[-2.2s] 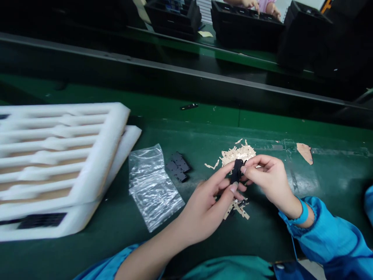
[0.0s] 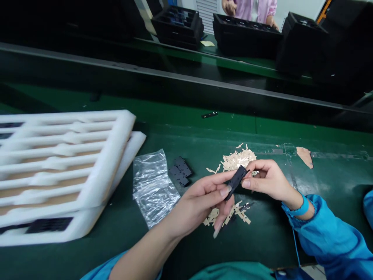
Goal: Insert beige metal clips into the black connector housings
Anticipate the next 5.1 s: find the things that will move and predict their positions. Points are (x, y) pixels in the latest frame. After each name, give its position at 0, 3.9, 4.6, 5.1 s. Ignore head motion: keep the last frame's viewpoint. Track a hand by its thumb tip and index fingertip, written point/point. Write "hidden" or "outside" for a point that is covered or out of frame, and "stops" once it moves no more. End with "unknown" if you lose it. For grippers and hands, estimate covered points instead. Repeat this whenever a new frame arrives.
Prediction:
black connector housing: (235, 182) (274, 133) stops
small beige and black clip: hidden hidden (243, 207) (239, 181)
left hand: (232, 189)/(245, 170) (254, 205)/(254, 212) (242, 208)/(238, 217) (233, 170)/(235, 181)
right hand: (237, 189)/(245, 183) (248, 198)/(251, 200) (242, 210)/(244, 212) (243, 181)/(240, 187)

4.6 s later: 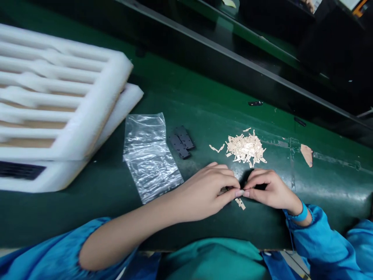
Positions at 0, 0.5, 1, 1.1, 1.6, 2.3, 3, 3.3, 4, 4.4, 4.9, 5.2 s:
small beige and black clip: (242, 191) (244, 164) (245, 162) (245, 160) (245, 159) (246, 168) (244, 167) (244, 167) (245, 163) stops
left hand: (243, 191)/(236, 200) (243, 153)/(241, 164) (242, 158)/(238, 158) (240, 157)/(237, 157) (235, 163)/(244, 164) (243, 170)/(246, 172) (239, 167)/(243, 172) (239, 167)/(243, 171) (239, 164)/(242, 168) (238, 164)/(239, 163) (247, 171)/(248, 171) (241, 167)/(242, 174)
right hand: (242, 194)/(243, 196) (249, 166)/(245, 171) (246, 164)/(244, 169) (247, 163)/(244, 169) (247, 164)/(243, 169) (252, 170)/(250, 176) (253, 167)/(251, 172) (248, 168)/(245, 172) (255, 160)/(254, 168) (243, 168)/(244, 162) (244, 165)/(248, 166) (244, 164)/(248, 165)

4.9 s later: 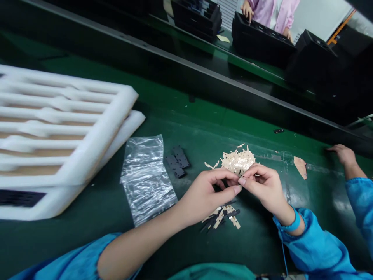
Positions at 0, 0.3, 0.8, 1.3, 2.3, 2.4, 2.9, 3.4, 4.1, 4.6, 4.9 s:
black connector housing: (181, 157) (181, 157) (181, 157) (181, 157) (181, 157) (181, 157) (181, 157) (186, 153) (192, 149) (236, 175) (238, 176)
left hand: (240, 188)/(242, 188) (235, 184)/(236, 191) (235, 184)/(239, 187) (239, 189)/(241, 193) (238, 186)/(235, 185) (236, 185)/(233, 185) (241, 182)/(233, 190) (200, 150)/(195, 141) (196, 149)/(191, 152) (234, 184)/(240, 166) (234, 188)/(240, 168)
right hand: (238, 182)/(242, 183) (238, 181)/(241, 181) (239, 180)/(241, 182) (241, 181)/(246, 185) (238, 189)/(248, 191) (237, 189)/(246, 192) (237, 186)/(242, 188) (239, 186)/(242, 189) (239, 185)/(241, 187) (242, 177)/(243, 180) (245, 172)/(247, 177)

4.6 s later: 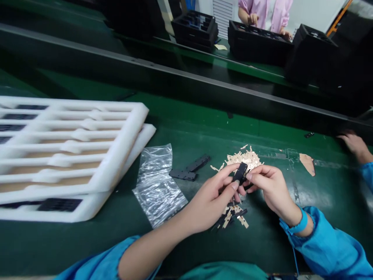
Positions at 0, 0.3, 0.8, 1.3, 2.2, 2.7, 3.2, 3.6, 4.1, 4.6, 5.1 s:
black connector housing: (239, 174) (241, 175) (231, 169) (232, 176) (233, 166) (239, 176) stops
left hand: (239, 183)/(244, 166) (239, 187)/(244, 168) (237, 176)/(236, 177) (242, 186)/(243, 182) (236, 171)/(238, 174) (239, 186)/(243, 165) (240, 187)/(243, 166) (238, 188)/(243, 167) stops

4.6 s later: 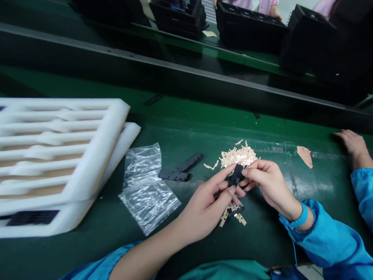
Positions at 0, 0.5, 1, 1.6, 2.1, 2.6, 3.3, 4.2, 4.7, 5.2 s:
black connector housing: (235, 176) (237, 174) (239, 174) (239, 173) (236, 173) hidden hidden hidden hidden (255, 128)
left hand: (233, 188)/(238, 165) (232, 188)/(239, 165) (233, 189)/(238, 166) (232, 187)/(237, 164) (233, 187)/(237, 163) (234, 189)/(240, 165) (232, 190)/(248, 171) (232, 189)/(249, 171) (235, 195)/(241, 190) (228, 180)/(230, 170)
right hand: (240, 172)/(246, 176) (240, 172)/(246, 176) (238, 175)/(245, 176) (236, 176)/(243, 181) (233, 181)/(243, 179) (239, 175)/(245, 184) (234, 191)/(243, 187) (248, 171)/(253, 175) (243, 203)/(246, 184) (258, 132)/(264, 122)

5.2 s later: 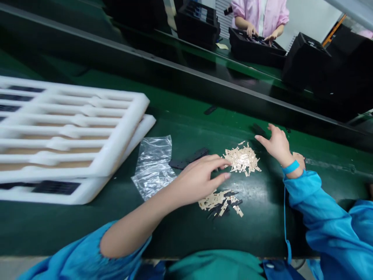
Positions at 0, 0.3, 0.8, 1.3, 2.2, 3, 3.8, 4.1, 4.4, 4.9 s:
small beige and black clip: hidden (234, 196) (237, 185) (242, 174) (245, 173) (242, 173) (240, 166) (243, 176) (242, 181) (244, 171)
left hand: (230, 174)/(232, 166) (229, 198)/(228, 198) (235, 181)/(230, 194) (240, 167)/(238, 168) (232, 167)/(231, 171) (238, 176)/(242, 180) (237, 166)/(235, 169) (240, 176)/(238, 178) (240, 181)/(240, 182) (241, 175)/(243, 180)
right hand: (258, 136)/(265, 128) (238, 196)/(239, 194) (239, 186)/(238, 189) (244, 174)/(242, 179) (249, 173)/(248, 180) (245, 173)/(242, 178) (242, 170)/(241, 162) (244, 175)/(245, 177) (242, 182)/(244, 184) (243, 170)/(247, 172)

